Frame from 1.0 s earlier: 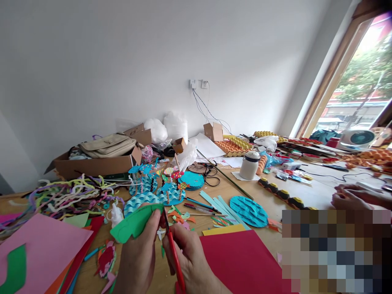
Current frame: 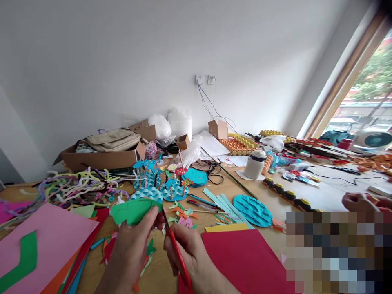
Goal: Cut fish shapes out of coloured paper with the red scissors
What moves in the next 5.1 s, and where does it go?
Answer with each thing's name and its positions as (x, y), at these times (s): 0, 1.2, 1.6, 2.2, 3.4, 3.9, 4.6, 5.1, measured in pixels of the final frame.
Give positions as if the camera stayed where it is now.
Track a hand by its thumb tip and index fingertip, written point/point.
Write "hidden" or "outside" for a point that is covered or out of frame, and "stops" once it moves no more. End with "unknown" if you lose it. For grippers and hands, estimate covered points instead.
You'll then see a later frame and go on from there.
green paper fish: (135, 212) (135, 212) (135, 211) (136, 208) (137, 208) (139, 207) stops
left hand: (155, 206)/(158, 213) (160, 207)/(156, 212) (157, 208)/(158, 213) (157, 210)/(158, 217) (158, 211)/(157, 221) (157, 211)/(159, 220) (154, 210)/(156, 217) (156, 210)/(159, 217)
right hand: (164, 238)/(171, 254) (163, 238)/(173, 256) (164, 242)/(173, 258) (163, 242)/(172, 263) (166, 244)/(174, 258) stops

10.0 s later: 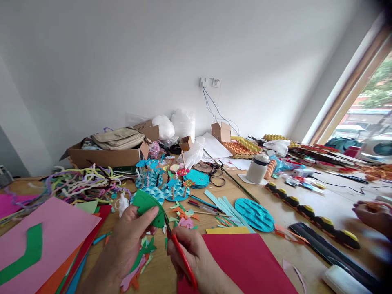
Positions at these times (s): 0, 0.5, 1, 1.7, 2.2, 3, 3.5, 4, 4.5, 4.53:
green paper fish: (148, 205) (154, 212) (156, 211) (157, 212) (156, 210) (153, 209) (151, 208) stops
left hand: (161, 207)/(153, 217) (169, 208)/(160, 213) (169, 209)/(161, 209) (168, 209)/(162, 209) (169, 208)/(161, 212) (167, 207)/(162, 217) (166, 208)/(163, 215) stops
right hand: (165, 242)/(174, 258) (169, 234)/(168, 255) (170, 234)/(168, 253) (171, 233)/(168, 251) (170, 234)/(169, 256) (167, 234)/(172, 254) (164, 237)/(173, 255) (166, 241)/(174, 256) stops

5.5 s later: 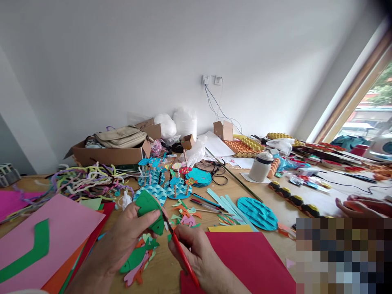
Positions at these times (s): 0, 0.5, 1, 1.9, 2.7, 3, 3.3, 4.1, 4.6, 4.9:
left hand: (163, 209)/(161, 217) (163, 209)/(162, 217) (162, 210)/(160, 219) (161, 210)/(157, 221) (163, 209)/(153, 220) (164, 211)/(154, 221) (164, 211)/(153, 221) (163, 210)/(157, 220) stops

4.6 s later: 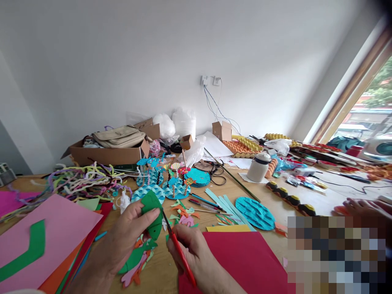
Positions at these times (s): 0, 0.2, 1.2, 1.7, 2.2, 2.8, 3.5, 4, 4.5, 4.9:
green paper fish: (153, 212) (152, 213) (151, 215) hidden hidden (156, 215) (158, 216) (158, 219) stops

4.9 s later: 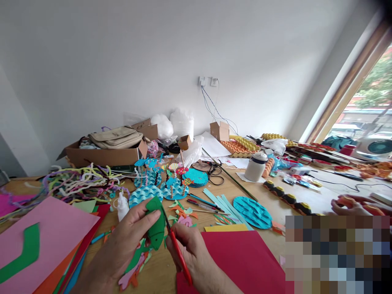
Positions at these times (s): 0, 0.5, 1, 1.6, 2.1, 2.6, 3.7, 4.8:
green paper fish: (156, 223) (155, 223) (153, 224) (151, 224) (148, 225) (147, 226) (151, 204) (149, 205)
left hand: (165, 211)/(157, 224) (165, 210)/(164, 213) (163, 211)/(162, 214) (162, 210)/(164, 210) (161, 212)/(161, 211) (158, 211)/(157, 209) (165, 205)/(162, 219) (165, 205)/(160, 222)

